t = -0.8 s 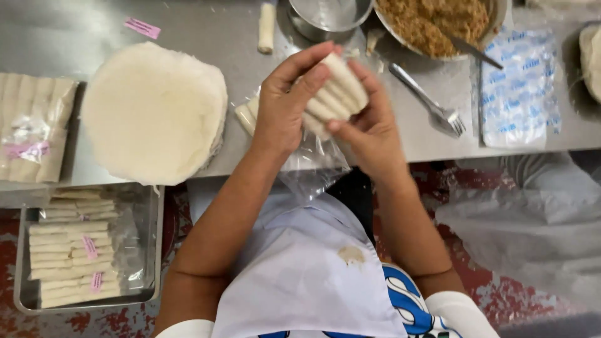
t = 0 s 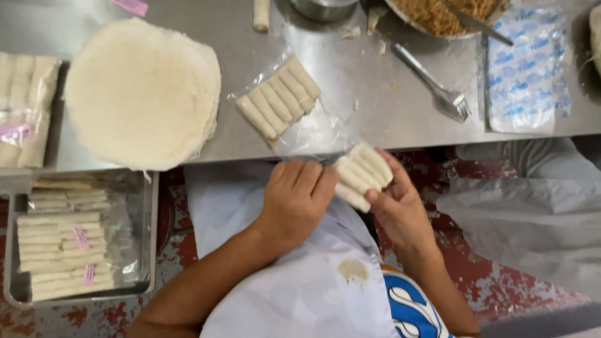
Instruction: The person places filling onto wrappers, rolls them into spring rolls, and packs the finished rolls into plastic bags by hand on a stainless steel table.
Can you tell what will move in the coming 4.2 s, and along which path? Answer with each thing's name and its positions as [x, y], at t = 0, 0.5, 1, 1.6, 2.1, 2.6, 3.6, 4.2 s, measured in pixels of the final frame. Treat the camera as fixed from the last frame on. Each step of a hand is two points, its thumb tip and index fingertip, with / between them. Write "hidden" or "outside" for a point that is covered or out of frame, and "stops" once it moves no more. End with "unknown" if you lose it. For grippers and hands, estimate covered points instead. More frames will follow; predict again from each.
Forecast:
bunch of spring rolls: [361, 176] [365, 171] [346, 147] [333, 136] [328, 134] [327, 129] [321, 125] [319, 132]
clear plastic bag with spring rolls: [293, 113] [308, 120] [308, 119] [304, 113] [303, 113] [303, 104] [304, 105] [303, 110]
left hand: [333, 171]/[332, 173] [289, 101]/[286, 83] [292, 106]/[285, 85] [295, 105]/[285, 82] [292, 103]/[284, 79] [337, 169]/[330, 102] [294, 148]/[285, 99] [302, 154]/[285, 106]
right hand: [365, 192]/[378, 151] [374, 188]/[390, 148] [358, 164]/[375, 124] [341, 157]/[356, 111] [322, 152]/[344, 104] [338, 162]/[343, 106] [318, 158]/[327, 155] [344, 152]/[356, 117]

